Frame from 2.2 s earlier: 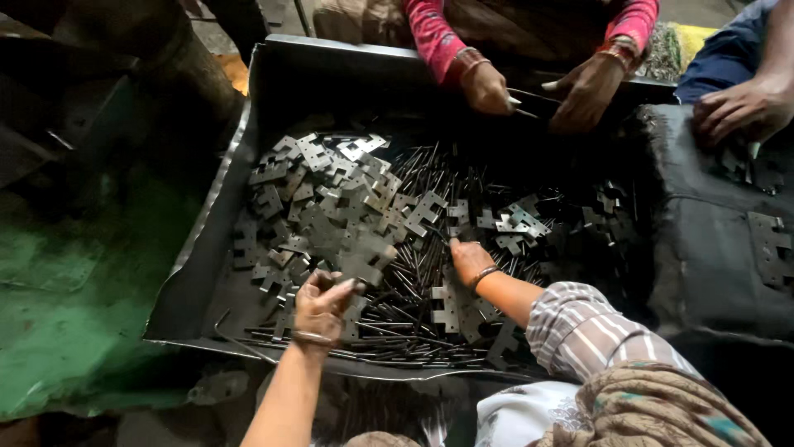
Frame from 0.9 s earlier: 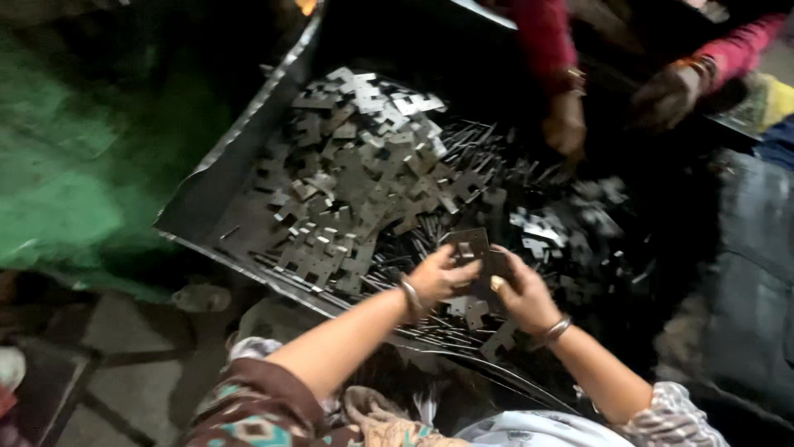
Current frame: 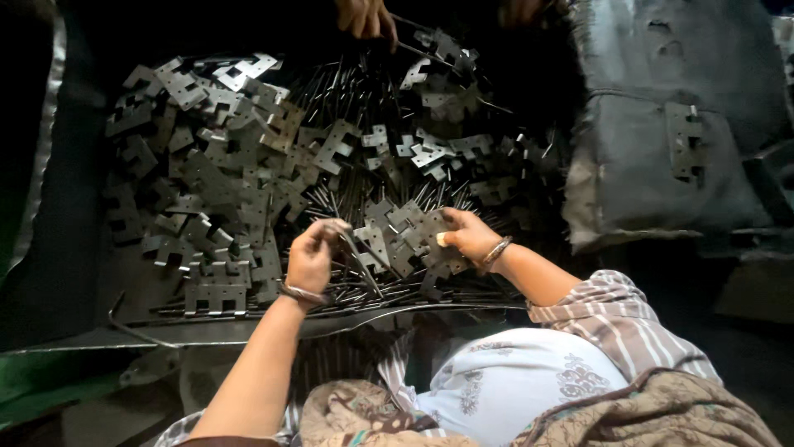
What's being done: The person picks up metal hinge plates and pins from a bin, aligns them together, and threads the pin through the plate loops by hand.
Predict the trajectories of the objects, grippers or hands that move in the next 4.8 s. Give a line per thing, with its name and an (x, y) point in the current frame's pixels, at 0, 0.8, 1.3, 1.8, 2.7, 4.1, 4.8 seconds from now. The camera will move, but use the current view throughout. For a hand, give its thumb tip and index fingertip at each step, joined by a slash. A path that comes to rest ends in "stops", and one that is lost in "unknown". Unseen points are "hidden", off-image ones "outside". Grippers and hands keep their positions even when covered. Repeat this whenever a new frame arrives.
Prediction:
notched steel hinge plate: (356, 257) (359, 260) (295, 253) (299, 269) hidden hidden hidden
notched steel hinge plate: (434, 232) (374, 236) (390, 215) (395, 227) (569, 154) (669, 115) hidden
notched steel hinge plate: hidden hidden hidden hidden (355, 231) (296, 278) (294, 271)
left hand: (337, 235)/(343, 232) (325, 231)/(351, 227) (268, 234)/(285, 212) (277, 260)/(289, 225) (363, 234)/(362, 220) (293, 291)/(295, 265) (293, 279)/(284, 249)
right hand: (439, 240)/(427, 220) (387, 225)/(381, 211) (394, 250)/(384, 218) (403, 255)/(394, 218) (593, 207)/(578, 189) (437, 212)/(427, 197) (392, 209)/(384, 192)

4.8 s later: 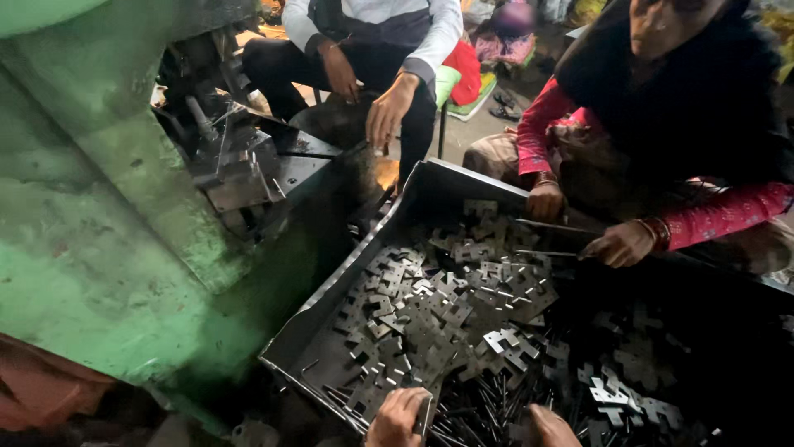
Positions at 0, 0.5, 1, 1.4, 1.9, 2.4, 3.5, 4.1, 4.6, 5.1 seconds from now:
notched steel hinge plate: (424, 415) (439, 410) (502, 414) (567, 418) outside outside stops
notched steel hinge plate: hidden (484, 388) (533, 415) (580, 441) outside outside stops
notched steel hinge plate: hidden hidden hidden hidden hidden hidden (452, 391) (485, 383) outside (510, 432)
left hand: (416, 423)/(424, 392) (459, 400)/(471, 389) (454, 398)/(484, 404) (393, 405)/(385, 368) (372, 404)/(358, 373) (451, 436)/(452, 398) (458, 406)/(457, 391) (484, 399)/(499, 374) outside (511, 409)/(526, 407)
right hand: (522, 415)/(519, 395) (497, 409)/(485, 369) outside/(479, 391) (587, 441)/(559, 398) outside outside/(594, 434) outside outside outside outside/(602, 424)

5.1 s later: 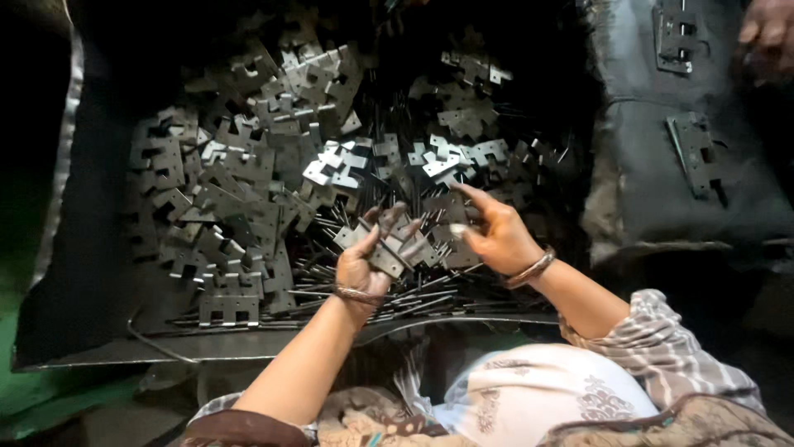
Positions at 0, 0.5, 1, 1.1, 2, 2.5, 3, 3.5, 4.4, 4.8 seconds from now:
notched steel hinge plate: (375, 250) (388, 270) (431, 258) (570, 154) (711, 156) (711, 156) (711, 156) hidden hidden hidden
notched steel hinge plate: (457, 236) (396, 259) (439, 255) (570, 163) (720, 152) (720, 152) hidden hidden hidden hidden
notched steel hinge plate: hidden hidden hidden hidden hidden (265, 248) (298, 236) (364, 260) (369, 272) (390, 259)
notched steel hinge plate: hidden hidden hidden (428, 244) (403, 239) (413, 241) (464, 237) (465, 247) (485, 234) (415, 232)
left hand: (371, 225)/(384, 213) (412, 271)/(413, 259) (364, 264)/(362, 245) (300, 225)/(268, 205) (216, 241)/(216, 236) (275, 251)/(266, 238) (319, 207)/(316, 192) (349, 259)/(355, 245) (366, 273)/(380, 259) (364, 232)/(395, 221)
right hand: (455, 232)/(452, 192) (419, 270)/(392, 235) (469, 262)/(459, 251) (601, 187)/(605, 179) (413, 259)/(412, 224) (427, 259)/(429, 229) (470, 245)/(468, 236) (458, 256)/(463, 244) (482, 226)/(479, 214) (440, 246)/(428, 197)

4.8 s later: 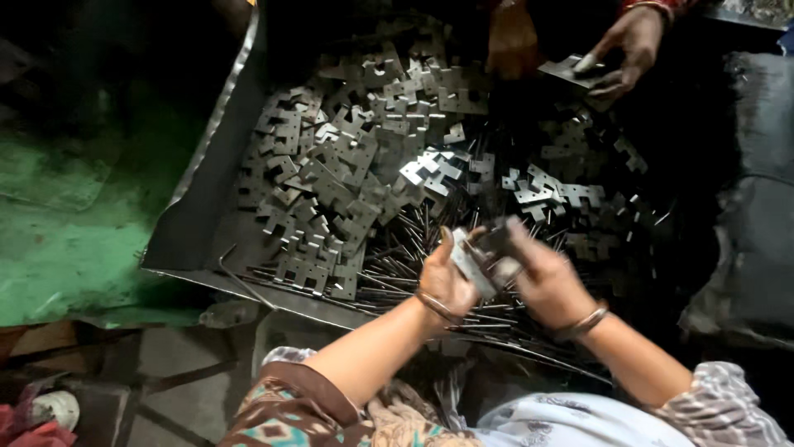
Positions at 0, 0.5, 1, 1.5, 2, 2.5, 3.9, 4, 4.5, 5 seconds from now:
notched steel hinge plate: (470, 262) (682, 217) (793, 234) outside outside hidden hidden hidden hidden hidden
notched steel hinge plate: (499, 246) (681, 235) (772, 249) outside hidden hidden hidden hidden hidden hidden
notched steel hinge plate: hidden hidden (384, 209) (456, 226) (432, 241) (491, 250) outside outside hidden hidden
notched steel hinge plate: (473, 255) (473, 255) (473, 255) (470, 267) (534, 232) (500, 248) outside outside hidden hidden
notched steel hinge plate: hidden hidden hidden hidden hidden hidden (429, 220) (453, 232) (468, 293) (457, 298)
notched steel hinge plate: hidden hidden hidden hidden hidden hidden (550, 263) (538, 268) (540, 266) (538, 284)
left hand: (450, 232)/(480, 231) (382, 225)/(366, 184) (381, 239)/(375, 220) (450, 223)/(451, 200) (450, 233)/(455, 231) (449, 259)/(436, 243) (442, 222)/(452, 212) (459, 240)/(472, 230) (470, 290)/(482, 288) (463, 289)/(471, 288)
right hand: (516, 267)/(520, 217) (685, 259)/(676, 227) (721, 258)/(738, 226) (474, 289)/(457, 222) (544, 255)/(548, 229) (514, 261)/(511, 227) (558, 277)/(554, 254) (560, 273)/(558, 251) (580, 268)/(584, 254) (556, 300)/(553, 275)

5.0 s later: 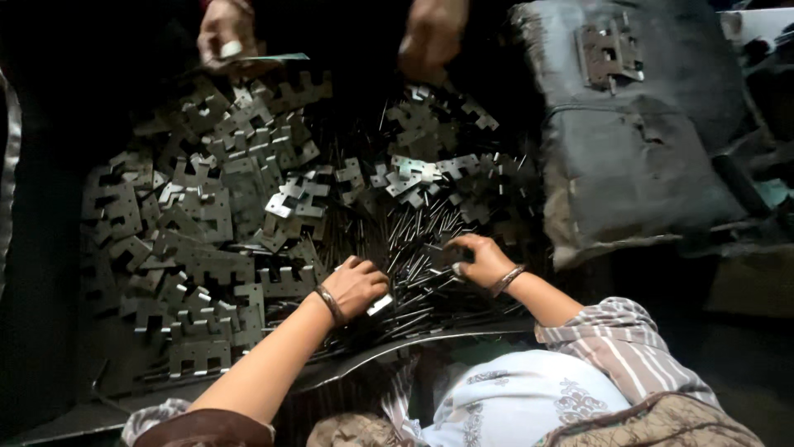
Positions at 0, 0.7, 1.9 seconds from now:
notched steel hinge plate: (378, 303) (389, 240) (626, 152)
notched steel hinge plate: (447, 256) (398, 244) (640, 149)
left hand: (374, 295)/(382, 291) (390, 227)/(421, 232) (227, 327)/(209, 311)
right hand: (459, 267)/(448, 246) (425, 260)/(409, 225) (450, 230)/(430, 208)

